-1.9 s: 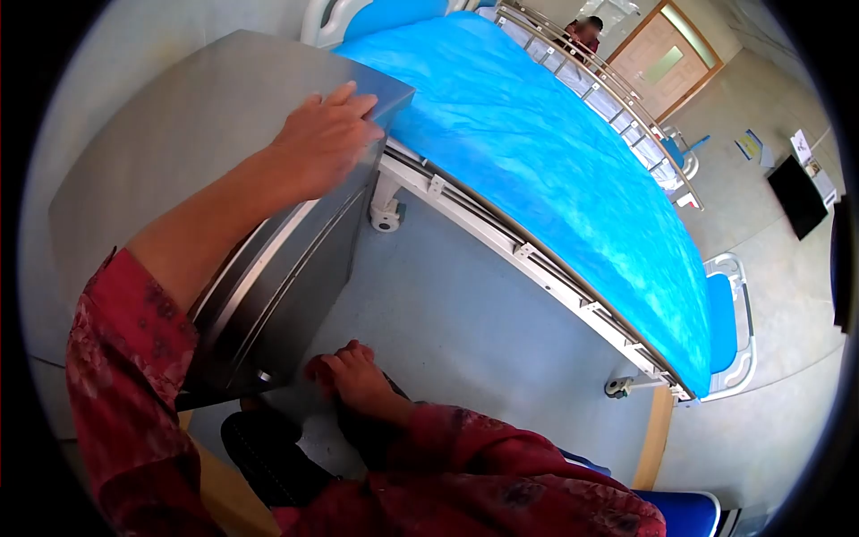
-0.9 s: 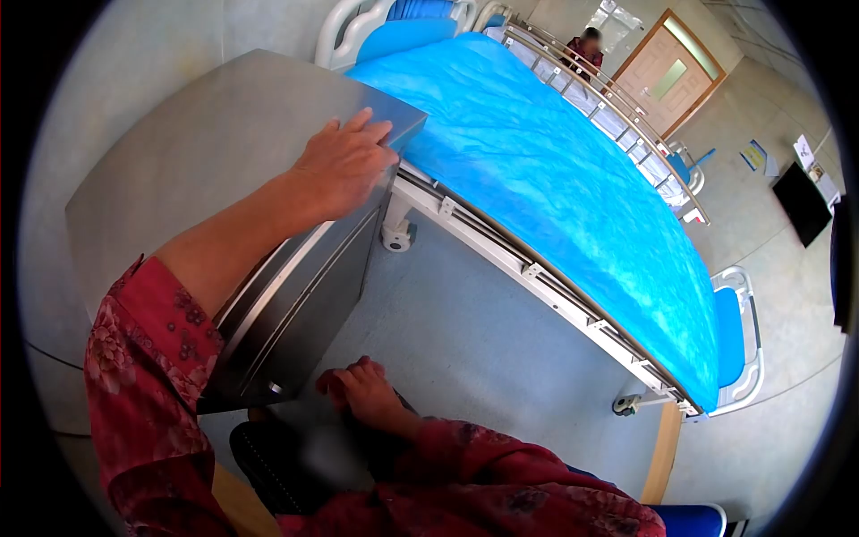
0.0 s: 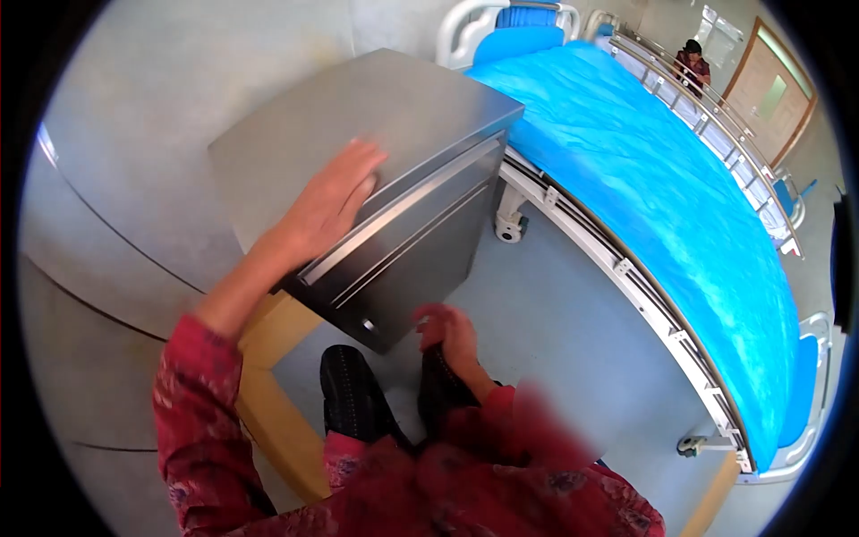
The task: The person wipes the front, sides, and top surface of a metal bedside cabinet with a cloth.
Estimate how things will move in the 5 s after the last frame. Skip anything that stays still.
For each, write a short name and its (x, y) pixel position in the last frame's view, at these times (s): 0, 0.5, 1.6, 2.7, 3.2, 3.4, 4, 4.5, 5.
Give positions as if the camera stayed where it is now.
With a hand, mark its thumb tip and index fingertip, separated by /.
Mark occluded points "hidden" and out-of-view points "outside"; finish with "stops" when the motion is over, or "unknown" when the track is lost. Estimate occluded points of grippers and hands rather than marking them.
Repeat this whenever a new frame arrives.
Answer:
red cleaning cloth: (431, 324) (325, 174) (456, 100) (422, 106) (351, 136) (305, 170) (344, 163) (418, 118) (414, 118)
left hand: (364, 184)/(379, 156) (329, 373)/(317, 358) (301, 367)/(296, 364) (306, 374)/(303, 370) (310, 368)/(307, 367) (316, 368)/(313, 367) (313, 372)/(311, 371) (322, 369)/(318, 364) (321, 369)/(316, 363)
right hand: (438, 323)/(434, 311) (303, 254)/(291, 231) (452, 114)/(467, 116) (418, 112)/(424, 95) (331, 163)/(335, 146) (279, 215)/(281, 198) (335, 201)/(337, 180) (400, 138)/(405, 122) (399, 139)/(404, 124)

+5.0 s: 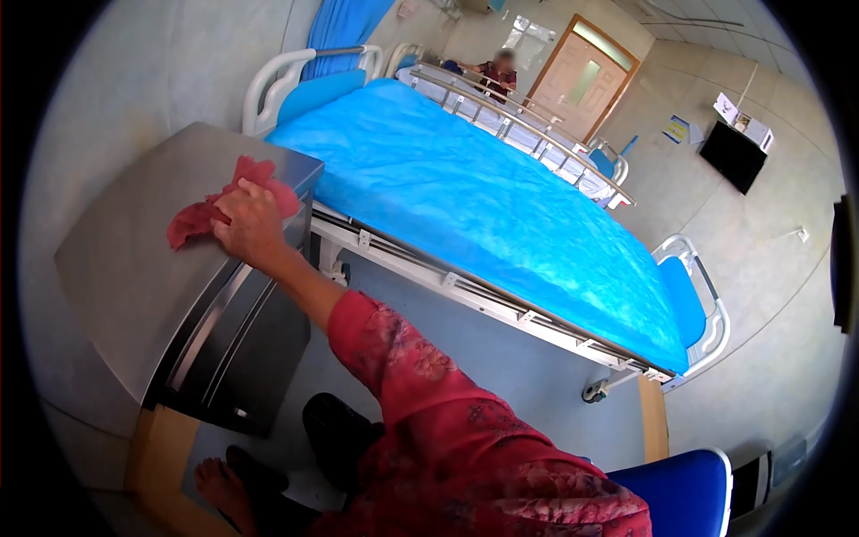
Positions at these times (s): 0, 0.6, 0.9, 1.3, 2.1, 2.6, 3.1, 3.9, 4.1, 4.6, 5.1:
red cleaning cloth: (228, 200) (230, 200) (228, 200) (227, 200) (227, 202) (228, 202) (228, 204) (161, 279) (118, 327) (255, 169) (127, 339)
right hand: (218, 224)/(220, 208) (219, 222)/(221, 209) (217, 224)/(219, 205) (217, 224)/(218, 207) (215, 223)/(218, 207) (216, 224)/(219, 208) (215, 225)/(219, 208) (156, 311)/(151, 284) (123, 374)/(111, 347) (251, 180)/(257, 163) (139, 378)/(118, 349)

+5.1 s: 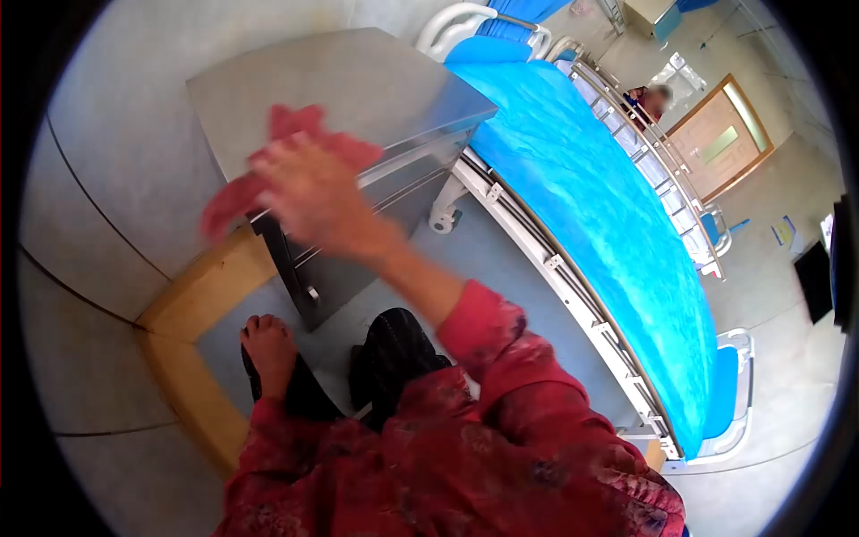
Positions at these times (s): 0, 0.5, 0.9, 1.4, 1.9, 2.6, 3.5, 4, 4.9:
red cleaning cloth: (282, 154) (412, 107) (407, 101) (317, 119) (419, 84) (382, 119) (448, 100) (418, 114) (460, 95)
left hand: (282, 327)/(278, 326) (280, 329)/(278, 326) (272, 325)/(268, 326) (276, 332)/(273, 329) (257, 331)/(255, 330) (267, 340)/(264, 336) (262, 346)/(258, 342) (255, 346)/(252, 341) (254, 348)/(253, 342)
right hand: (271, 195)/(266, 159) (408, 118)/(418, 99) (397, 114)/(406, 98) (316, 134)/(317, 112) (412, 93)/(419, 83) (399, 126)/(408, 113) (429, 118)/(434, 105) (406, 129)/(409, 116) (457, 95)/(462, 91)

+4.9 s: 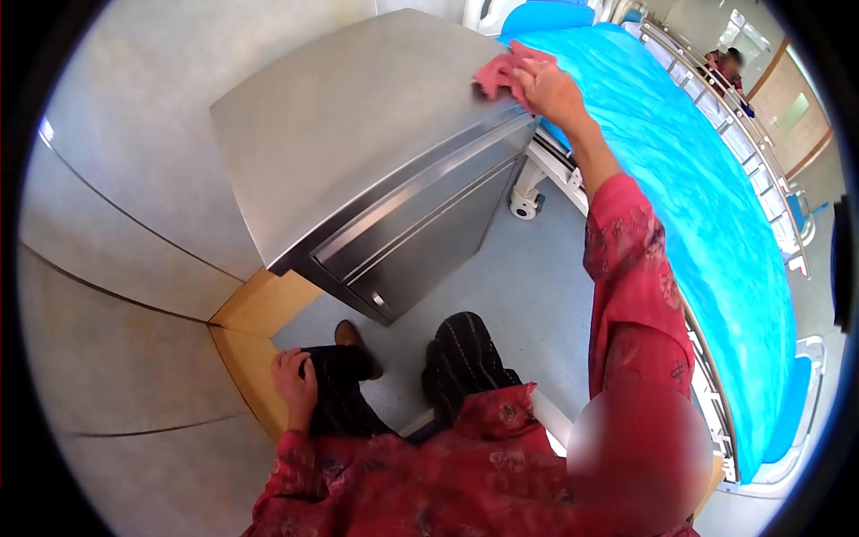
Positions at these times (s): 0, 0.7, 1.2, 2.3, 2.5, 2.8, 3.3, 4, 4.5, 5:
red cleaning cloth: (511, 72) (381, 119) (219, 187) (278, 171) (401, 114) (467, 59) (279, 68) (231, 226) (365, 174) (622, 209)
left hand: (308, 361)/(307, 355) (314, 346)/(311, 344) (308, 354)/(305, 351) (301, 360)/(297, 356) (294, 360)/(285, 355) (292, 348)/(285, 346) (280, 348)/(276, 351) (285, 357)/(283, 355) (289, 351)/(286, 350) (297, 347)/(293, 346)
right hand: (507, 74)/(514, 68) (384, 127)/(378, 106) (215, 193)/(213, 176) (269, 210)/(259, 184) (397, 131)/(383, 110) (471, 51)/(474, 51) (296, 69)/(285, 64) (233, 233)/(219, 223) (369, 204)/(348, 178) (666, 201)/(634, 174)

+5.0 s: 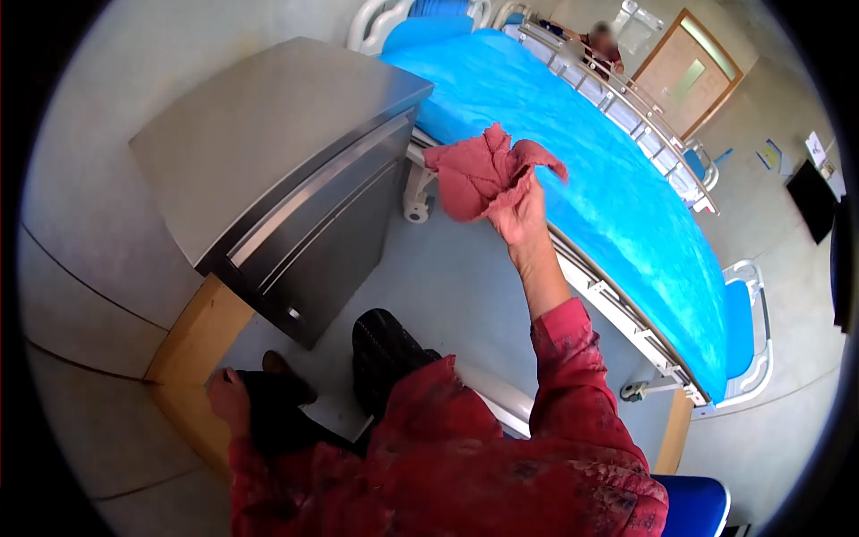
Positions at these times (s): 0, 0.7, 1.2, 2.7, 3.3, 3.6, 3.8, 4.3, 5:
red cleaning cloth: (489, 172) (460, 211) (266, 153) (524, 310) (519, 285) (515, 276) (504, 276) (516, 265) (400, 316)
left hand: (230, 371)/(226, 372) (233, 370)/(229, 370) (229, 371)/(226, 372) (235, 369)/(230, 369) (236, 368)/(230, 366) (235, 369)/(228, 367) (235, 369)/(228, 367) (234, 370)/(229, 370) (409, 370)/(392, 331)
right hand: (525, 156)/(495, 142) (475, 197)/(459, 187) (271, 168)/(266, 152) (510, 287)/(509, 282) (558, 238)/(537, 226) (554, 239)/(530, 227) (547, 241)/(526, 227) (551, 250)/(518, 237) (390, 357)/(392, 326)

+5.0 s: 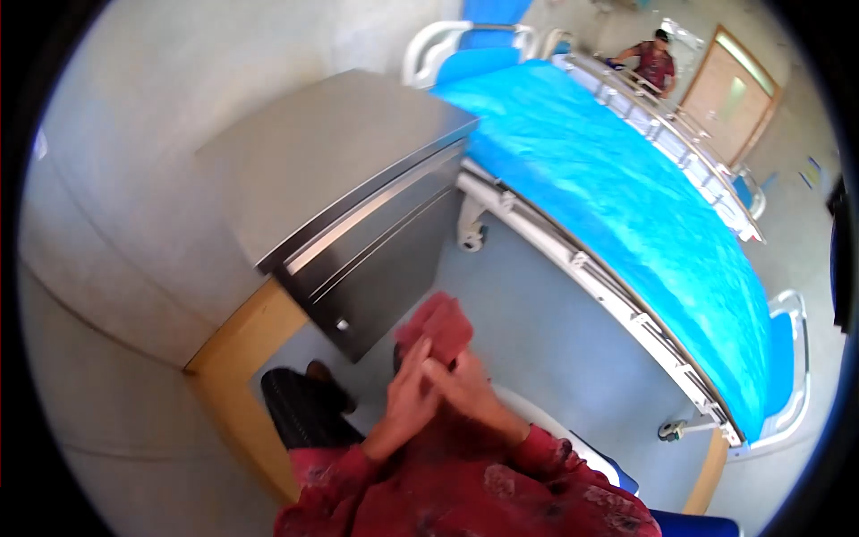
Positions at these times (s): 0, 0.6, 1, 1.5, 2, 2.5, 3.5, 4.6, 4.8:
red cleaning cloth: (438, 329) (433, 395) (437, 390) (452, 396) (310, 199) (335, 201) (457, 133) (466, 133) (467, 131)
left hand: (441, 381)/(429, 341) (420, 376)/(430, 355) (427, 383)/(420, 341) (434, 376)/(427, 360) (283, 154)/(265, 129) (354, 214)/(350, 159) (485, 129)/(475, 115) (489, 121)/(480, 120) (488, 123)/(480, 119)
right hand: (424, 365)/(430, 338) (433, 391)/(437, 364) (452, 392)/(451, 383) (474, 387)/(473, 355) (542, 409)/(541, 393) (542, 407)/(539, 402) stops

